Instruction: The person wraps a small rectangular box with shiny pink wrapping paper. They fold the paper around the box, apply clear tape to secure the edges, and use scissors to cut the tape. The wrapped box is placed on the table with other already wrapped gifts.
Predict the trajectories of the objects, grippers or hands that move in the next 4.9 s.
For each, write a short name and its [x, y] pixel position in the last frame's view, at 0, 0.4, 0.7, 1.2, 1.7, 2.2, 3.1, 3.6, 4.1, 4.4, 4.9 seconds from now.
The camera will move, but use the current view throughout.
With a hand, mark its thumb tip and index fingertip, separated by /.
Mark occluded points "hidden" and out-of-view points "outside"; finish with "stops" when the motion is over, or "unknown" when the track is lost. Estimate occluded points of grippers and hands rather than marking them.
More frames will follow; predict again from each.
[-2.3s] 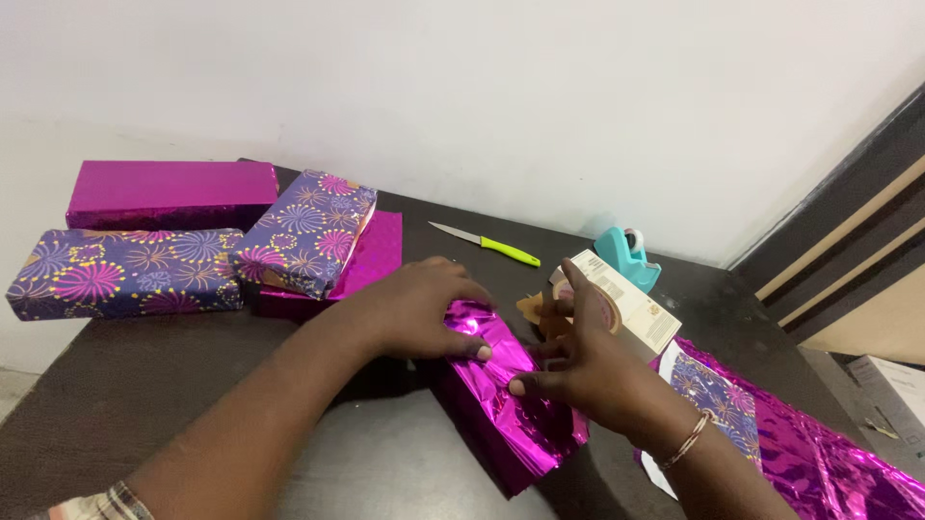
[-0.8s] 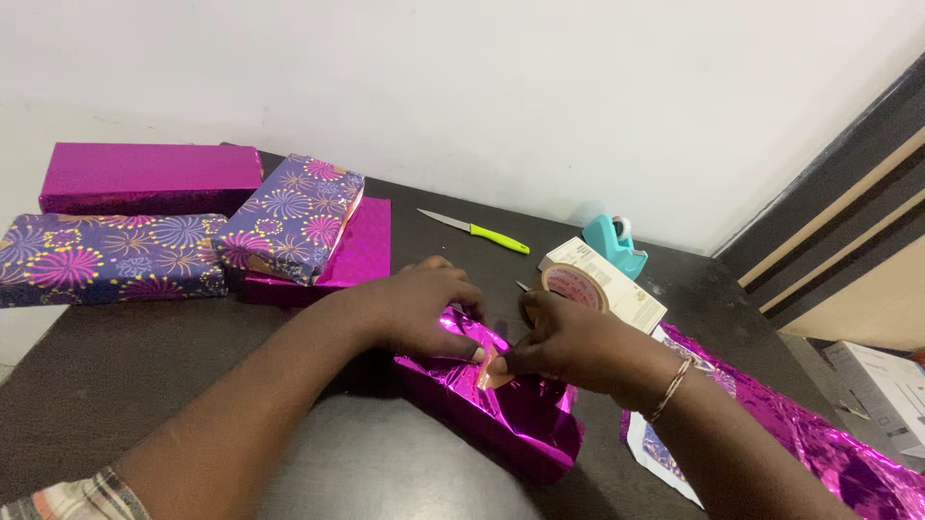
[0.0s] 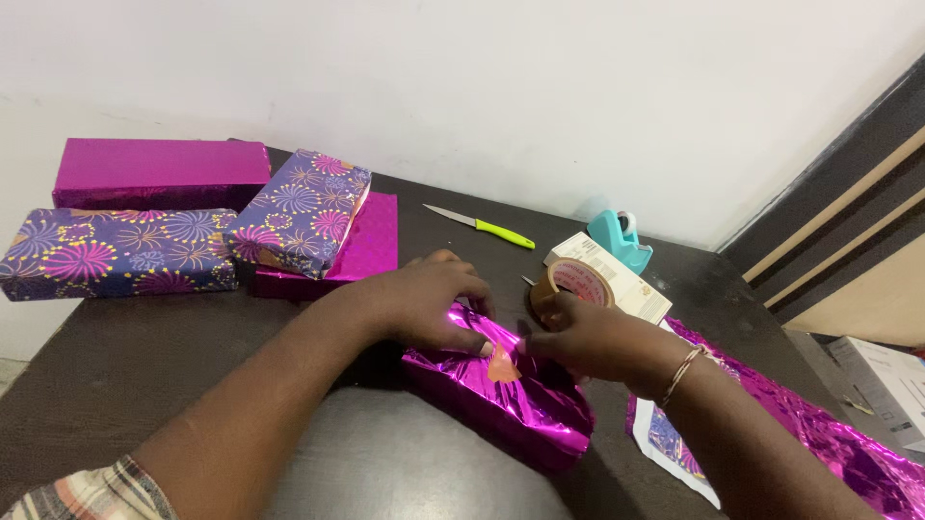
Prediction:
small box in shiny pink foil: [500, 390] [502, 391] [503, 391] [503, 388] [495, 377] [506, 286] [479, 222] [476, 243] [478, 240] [477, 236] [465, 241]
left hand: [480, 356]/[483, 316] [486, 359]/[484, 319] [486, 357]/[487, 314] [485, 355]/[485, 316] [499, 343]/[497, 298] [458, 280]/[508, 221] [469, 209]/[445, 190] [460, 212]/[455, 205] [466, 231]/[442, 206] [468, 239]/[444, 207] [470, 227]/[439, 190]
right hand: [504, 348]/[528, 316] [498, 341]/[537, 317] [504, 348]/[543, 287] [522, 363]/[548, 303] [499, 426]/[523, 285] [512, 232]/[532, 241] [537, 220]/[524, 228] [523, 214]/[505, 211] [522, 216]/[522, 198] [512, 221]/[518, 206] [499, 236]/[504, 234]

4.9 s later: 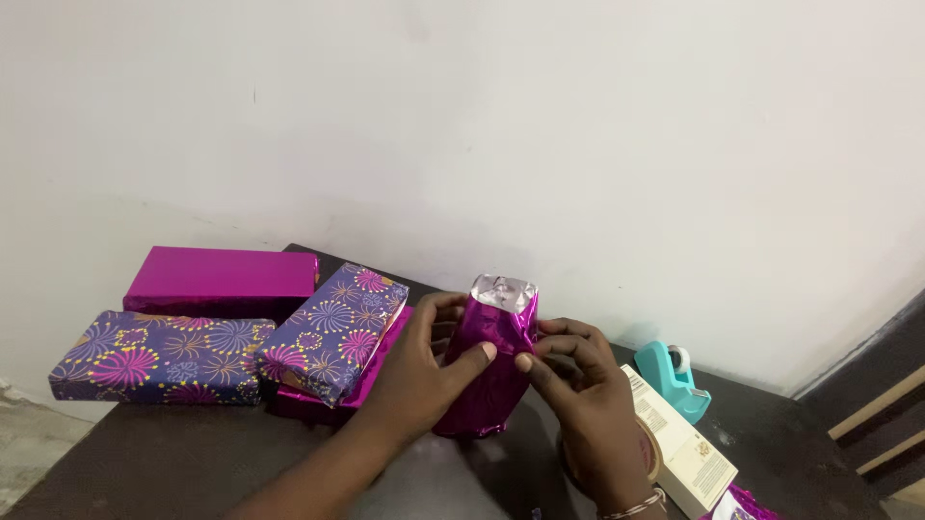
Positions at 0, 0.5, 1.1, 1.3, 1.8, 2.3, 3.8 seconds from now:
left hand: [493, 350]/[467, 305] [483, 339]/[465, 311] [482, 349]/[469, 298] [494, 371]/[489, 299] [494, 370]/[494, 312] [493, 366]/[460, 278] [497, 359]/[462, 351]
right hand: [524, 360]/[530, 356] [550, 347]/[524, 346] [530, 348]/[527, 330] [535, 347]/[531, 334] [525, 352]/[526, 333] [520, 354]/[525, 332] [515, 362]/[534, 362]

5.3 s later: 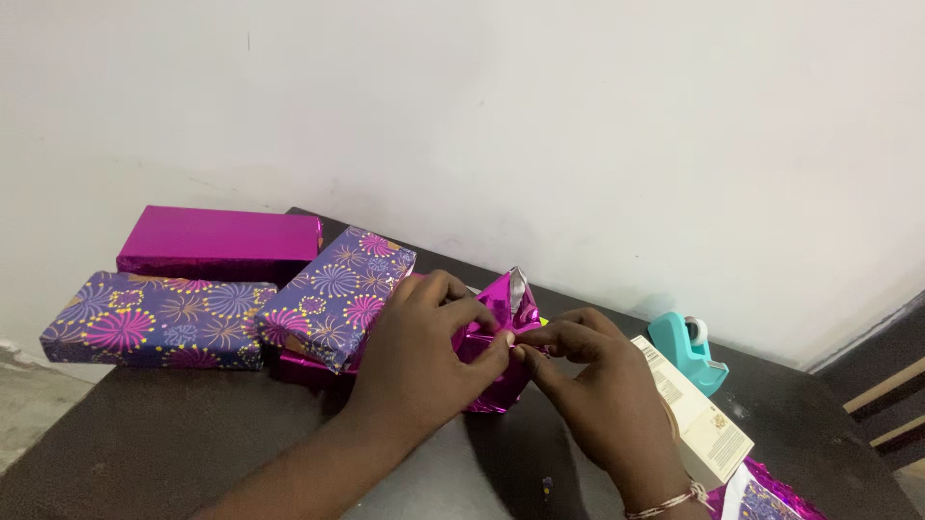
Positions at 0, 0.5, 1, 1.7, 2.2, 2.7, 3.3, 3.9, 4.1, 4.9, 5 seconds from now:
left hand: [502, 346]/[483, 331] [492, 341]/[465, 280] [496, 342]/[498, 298] [498, 340]/[503, 311] [492, 331]/[505, 313] [502, 347]/[490, 314] [473, 332]/[480, 286] [473, 330]/[480, 313] [475, 330]/[483, 309] [487, 361]/[485, 338] [484, 363]/[485, 336]
right hand: [515, 351]/[525, 337] [512, 357]/[523, 339] [544, 336]/[552, 312] [546, 347]/[535, 319] [544, 348]/[538, 330] [535, 344]/[537, 330] [531, 347]/[533, 331] [529, 355]/[539, 342] [543, 331]/[541, 340] [528, 348]/[529, 333] [532, 345]/[532, 337]

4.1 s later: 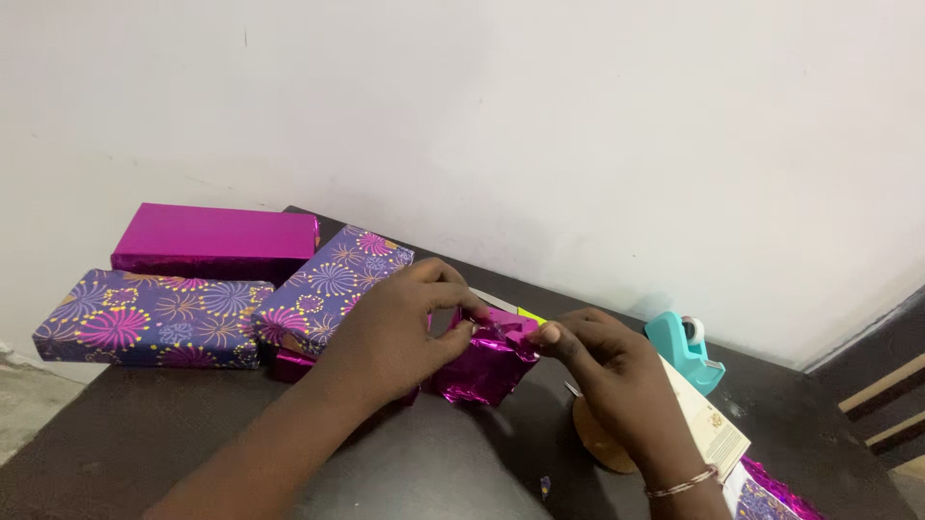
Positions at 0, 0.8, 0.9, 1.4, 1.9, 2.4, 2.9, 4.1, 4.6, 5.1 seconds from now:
small box in shiny pink foil: [486, 357] [492, 356] [494, 357] [488, 350] [479, 358] [486, 353] [485, 354] [499, 354] stops
left hand: [471, 333]/[480, 311] [484, 363]/[481, 340] [480, 366]/[481, 338] [465, 335]/[483, 289] [465, 331]/[481, 320] [464, 333]/[465, 334] [470, 342]/[474, 323] [487, 353]/[504, 334] [483, 347]/[501, 329] [479, 344]/[498, 331]
right hand: [539, 333]/[537, 342] [524, 351]/[525, 335] [528, 348]/[529, 339] [545, 344]/[540, 310] [530, 348]/[528, 337] [542, 332]/[534, 335] [535, 355]/[532, 334] [537, 354]/[537, 342] [608, 320]/[600, 315] [606, 326]/[602, 322]

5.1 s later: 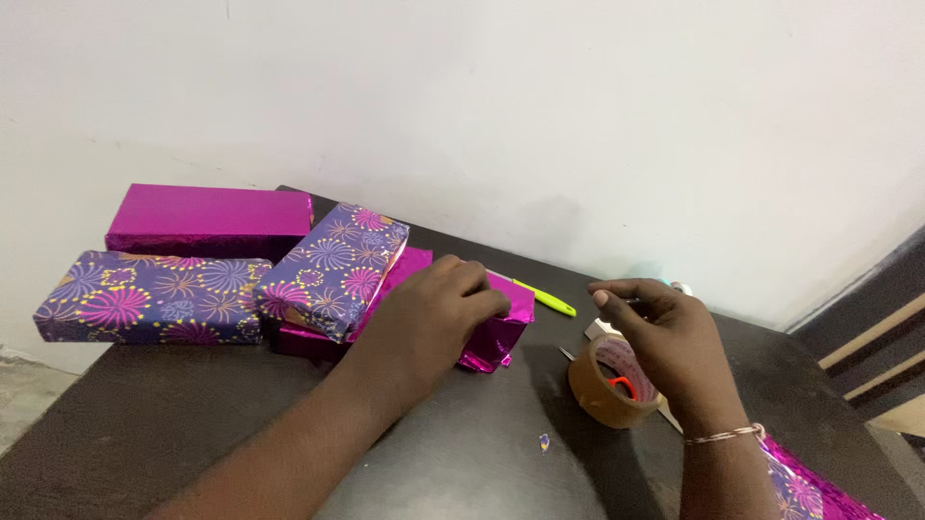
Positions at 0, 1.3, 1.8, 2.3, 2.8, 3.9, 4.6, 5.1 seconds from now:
small box in shiny pink foil: [499, 321] [498, 286] [504, 289] [502, 296] [506, 300] [498, 282] stops
brown tape roll: [614, 381] [564, 350] [575, 339] [581, 338] [586, 348] [562, 362] [548, 376] [541, 373]
left hand: [477, 316]/[495, 303] [541, 411]/[541, 299] [544, 387]/[539, 308] [518, 333]/[524, 287] [505, 321]/[510, 301] [514, 371]/[514, 303] [509, 343]/[516, 295] [515, 346]/[519, 287]
right hand: [600, 297]/[596, 294] [592, 326]/[575, 325] [539, 369]/[570, 300] [588, 369]/[584, 291] [619, 349]/[600, 290] [574, 315]/[569, 273] [577, 365]/[541, 343] [565, 377]/[550, 345]

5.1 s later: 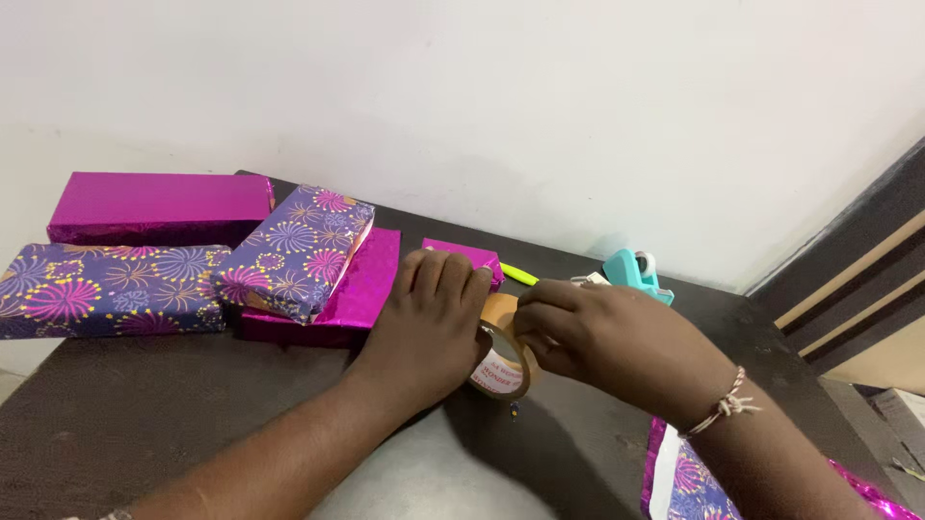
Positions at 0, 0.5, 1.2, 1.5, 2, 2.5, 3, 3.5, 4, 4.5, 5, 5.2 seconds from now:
small box in shiny pink foil: [465, 264] [467, 263] [467, 261] [469, 264] [470, 268] [469, 265] [463, 275] [461, 278] [461, 296] [462, 291] [454, 290] [453, 293]
brown tape roll: [502, 351] [505, 357] [510, 346] [517, 358] [515, 369] [519, 324] [501, 326] stops
narrow strip of brown tape: hidden hidden hidden hidden [556, 337] [574, 312] [563, 257] [493, 228] [491, 238] [488, 236] [484, 257] [479, 264]
left hand: [483, 329]/[483, 269] [476, 324]/[474, 278] [488, 318]/[476, 274] [497, 329]/[472, 275] [493, 344]/[476, 272] [481, 338]/[481, 269] [462, 301]/[473, 283] [457, 306]/[471, 283] [463, 293]/[475, 255] [459, 298]/[477, 265] [455, 299]/[467, 241] [454, 288]/[462, 269]
right hand: [531, 355]/[516, 325] [567, 379]/[562, 350] [562, 367]/[551, 284] [568, 347]/[586, 259] [574, 327]/[604, 252] [593, 304]/[618, 266] [590, 254]/[611, 222] [492, 264]/[568, 185] [501, 264]/[571, 190] [493, 264]/[567, 186] [494, 264]/[568, 194] [494, 254]/[571, 222]

